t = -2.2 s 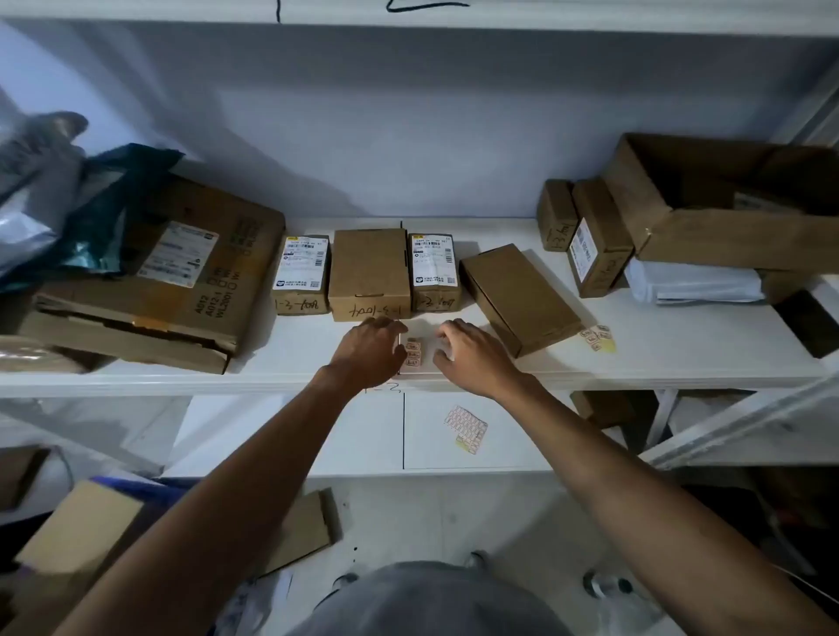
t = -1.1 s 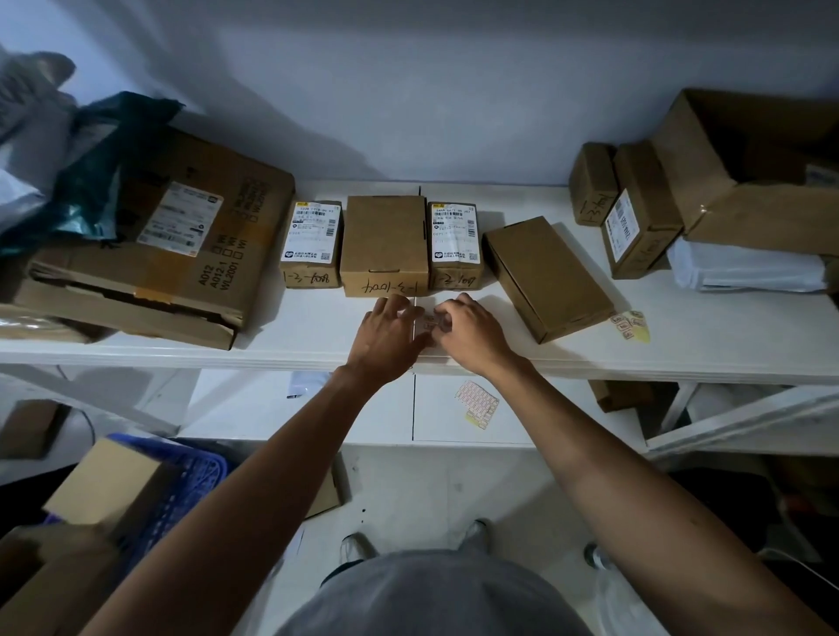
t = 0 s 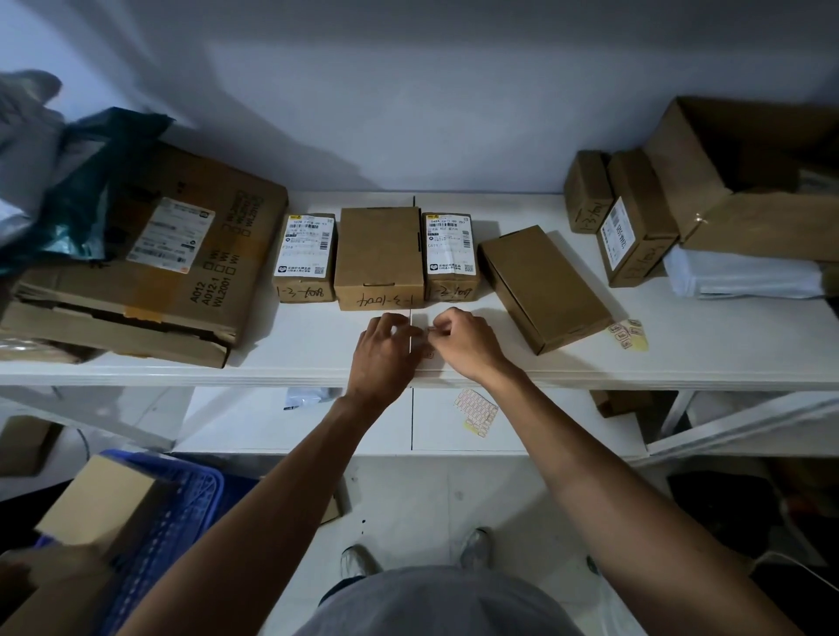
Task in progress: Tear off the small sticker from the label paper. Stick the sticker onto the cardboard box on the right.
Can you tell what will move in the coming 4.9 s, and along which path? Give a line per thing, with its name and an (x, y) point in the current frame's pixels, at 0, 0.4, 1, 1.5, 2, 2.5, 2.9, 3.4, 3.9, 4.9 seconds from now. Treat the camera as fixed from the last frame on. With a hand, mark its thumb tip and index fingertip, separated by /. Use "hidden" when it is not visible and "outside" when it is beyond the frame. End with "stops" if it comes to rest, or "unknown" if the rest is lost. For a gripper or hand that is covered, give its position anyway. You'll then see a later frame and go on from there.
small red-and-white sticker: hidden hidden hidden hidden hidden (442, 330) (446, 326) (481, 317) (503, 320) (492, 311)
left hand: (419, 350)/(415, 338) (421, 351)/(412, 338) (420, 350)/(416, 339) (421, 351)/(414, 341) (421, 349)/(416, 345) (437, 338)/(434, 337) (436, 332)/(438, 329) (463, 331)/(456, 299) (493, 323)/(495, 329) (466, 331)/(486, 321)
right hand: (431, 332)/(432, 330) (431, 336)/(427, 344) (430, 337)/(429, 334) (435, 350)/(432, 338) (434, 349)/(433, 348) (444, 322)/(439, 340) (449, 322)/(447, 327) (492, 313)/(488, 318) (513, 315)/(511, 321) (527, 316)/(510, 322)

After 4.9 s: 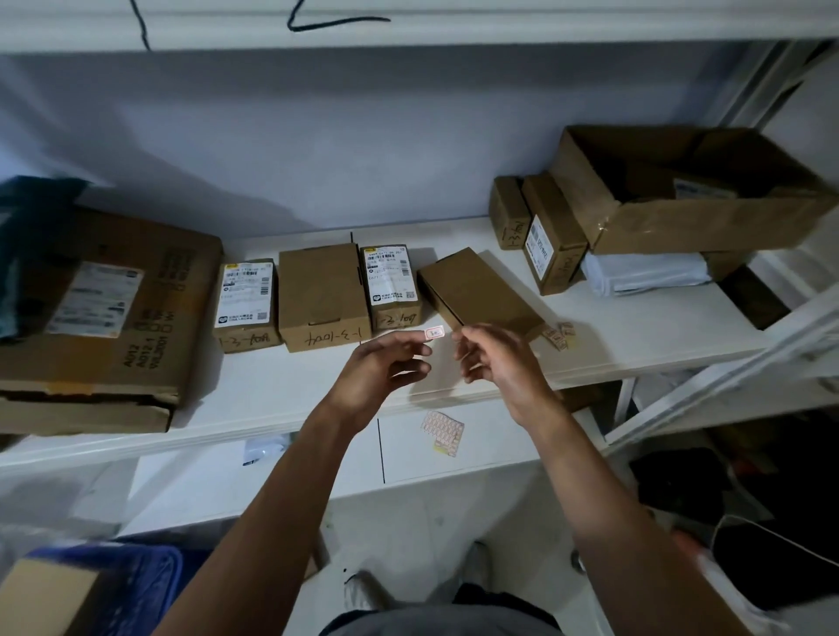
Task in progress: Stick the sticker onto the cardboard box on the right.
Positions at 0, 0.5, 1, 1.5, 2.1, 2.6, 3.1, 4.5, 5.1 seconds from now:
flat plain cardboard box: (480, 294) (480, 294) (480, 294) (480, 305) (462, 310) stops
small red-and-white sticker: (434, 333) (462, 330) (479, 321) (519, 290) (500, 302) (489, 310) (485, 315) (488, 315) (499, 313)
left hand: (413, 355)/(430, 343) (431, 348)/(454, 339) (444, 346)/(465, 331) (457, 361)/(468, 343) (427, 356)/(437, 334) (432, 349)/(435, 323) (430, 347)/(430, 325) (451, 355)/(432, 326) (459, 362)/(434, 327)
right hand: (467, 333)/(452, 341) (481, 328)/(476, 332) (488, 321)/(484, 325) (520, 318)/(519, 297) (501, 328)/(501, 310) (498, 333)/(490, 316) (494, 334)/(485, 321) (497, 333)/(488, 320) (507, 321)/(502, 319)

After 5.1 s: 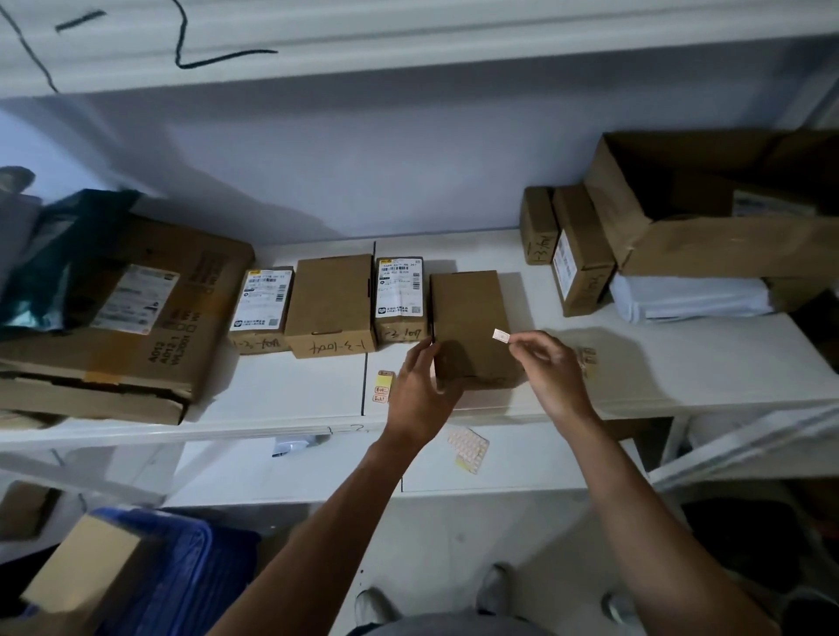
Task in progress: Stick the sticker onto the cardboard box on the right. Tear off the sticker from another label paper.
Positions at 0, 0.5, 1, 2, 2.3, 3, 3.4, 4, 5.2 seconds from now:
yellow label paper strip: (383, 387) (383, 387) (383, 387) (383, 387) (383, 387) (387, 381) (384, 382) (384, 378) (389, 357)
small red-and-white sticker: (501, 336) (506, 359) stops
left hand: (459, 383)/(438, 344) (481, 385)/(491, 360) (477, 392)/(471, 355) (469, 380)/(458, 348) (468, 381)/(457, 348) (397, 391)/(387, 369) (377, 388)/(372, 381) (379, 393)/(376, 373) (385, 366)/(387, 359)
right hand: (512, 344)/(507, 341) (520, 353)/(516, 367) (522, 358)/(518, 371) (503, 358)/(512, 371) (500, 357)/(528, 374) (522, 345)/(517, 357) (425, 355)/(427, 366) (386, 382)/(395, 372) (397, 349)/(396, 329)

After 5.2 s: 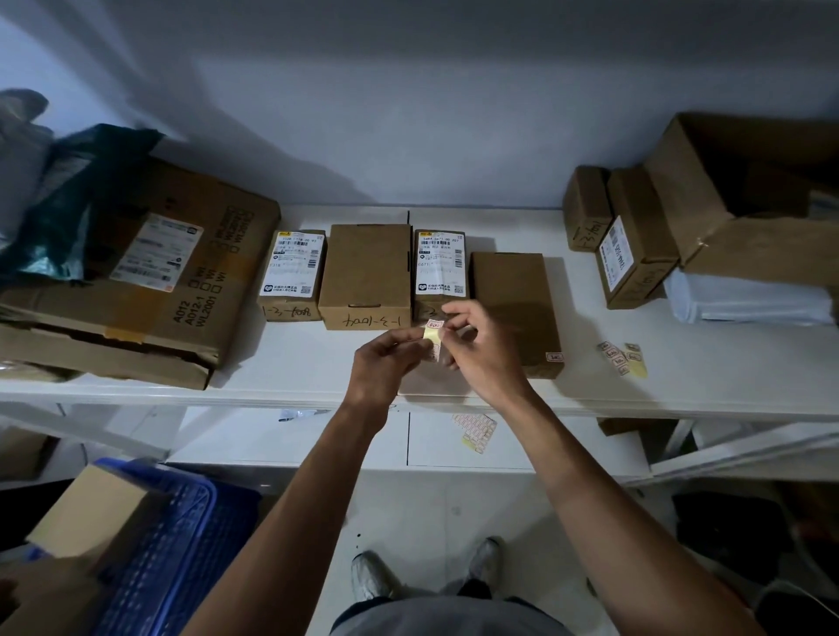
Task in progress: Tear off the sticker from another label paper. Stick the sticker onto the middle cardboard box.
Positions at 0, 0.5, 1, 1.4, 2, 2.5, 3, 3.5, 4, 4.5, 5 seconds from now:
yellow label paper strip: (433, 338) (445, 340) (446, 350) (449, 346) (436, 375) stops
small red-and-white sticker: (434, 324) (445, 328) (452, 333) (457, 325) (461, 318) (448, 324) (441, 318) (446, 309) (450, 292) (460, 288) (460, 289)
left hand: (429, 348)/(429, 340) (442, 342)/(442, 341) (444, 343)/(449, 342) (443, 345)/(448, 348) (423, 351)/(424, 344) (438, 332)/(445, 333) (437, 324)/(441, 330) (435, 318)/(442, 320) (436, 298)/(441, 302) (446, 293)/(451, 296) (446, 290)/(451, 295)
right hand: (443, 331)/(442, 309) (453, 336)/(452, 327) (456, 337)/(457, 330) (467, 326)/(461, 329) (471, 321)/(467, 322) (454, 330)/(451, 319) (452, 335)/(445, 316) (461, 319)/(458, 315) (463, 299)/(461, 301) (472, 290)/(470, 289) (469, 287)/(465, 289)

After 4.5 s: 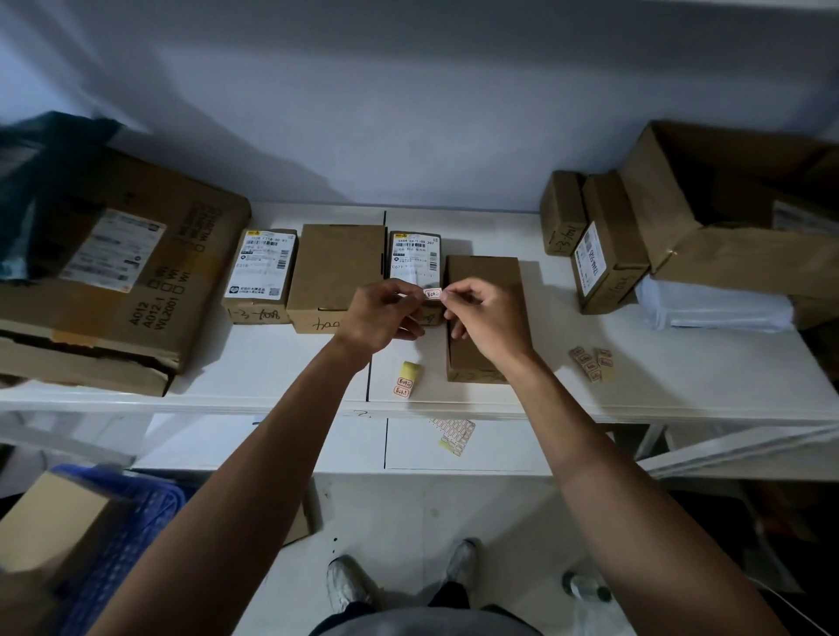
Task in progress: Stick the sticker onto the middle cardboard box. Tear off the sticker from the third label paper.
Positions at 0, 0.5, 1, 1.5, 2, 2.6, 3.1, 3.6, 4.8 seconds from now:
left hand: (418, 297)/(423, 300) (419, 294)/(424, 299) (406, 306)/(419, 289) (408, 328)/(419, 287) (402, 332)/(417, 286) (403, 333)/(418, 287) (399, 339)/(405, 305) (412, 386)/(395, 357) (406, 402)/(400, 373)
right hand: (445, 294)/(443, 293) (442, 291)/(438, 293) (446, 293)/(441, 297) (441, 298)/(441, 303) (435, 295)/(439, 305) (431, 294)/(443, 308) (458, 288)/(459, 296) (433, 324)/(432, 332) (418, 365)/(414, 375)

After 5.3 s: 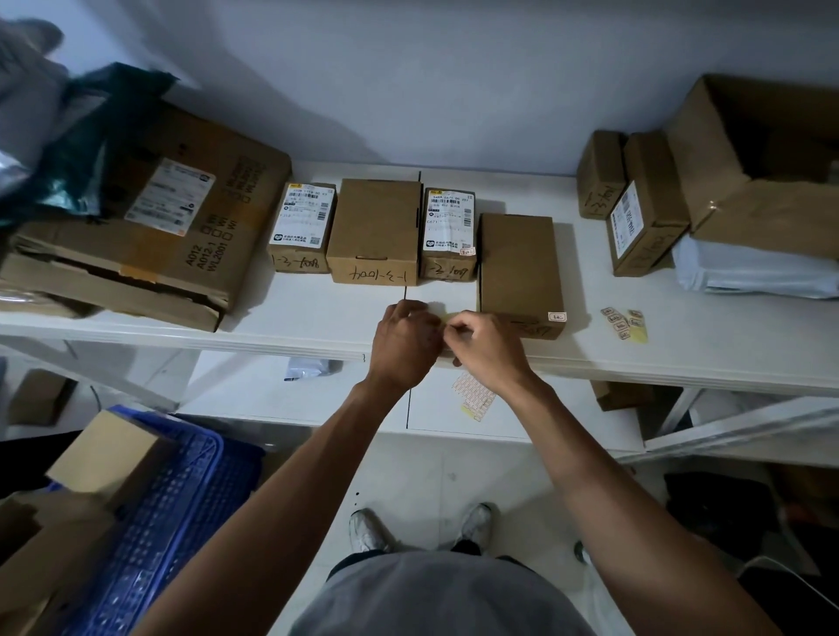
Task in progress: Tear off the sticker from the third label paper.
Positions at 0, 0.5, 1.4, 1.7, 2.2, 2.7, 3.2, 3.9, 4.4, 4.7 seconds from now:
yellow label paper strip: (443, 324) (446, 328) (454, 316) (447, 287) (436, 281) (425, 270) (431, 284) (433, 282) (433, 274) (441, 275)
left hand: (435, 331)/(437, 336) (432, 332)/(433, 322) (446, 322)/(444, 311) (447, 297)/(444, 297) (426, 304)/(432, 306) (418, 292)/(421, 292) (426, 293)/(426, 294) (430, 287)/(428, 290) (419, 284)/(422, 289) (423, 289)/(430, 297)
right hand: (446, 331)/(441, 337) (456, 332)/(451, 338) (465, 327)/(459, 335) (452, 302)/(451, 304) (446, 279)/(445, 285) (438, 274)/(445, 267) (439, 285)/(438, 284) (441, 283)/(442, 288) (450, 266)/(445, 250) (448, 272)/(447, 256)

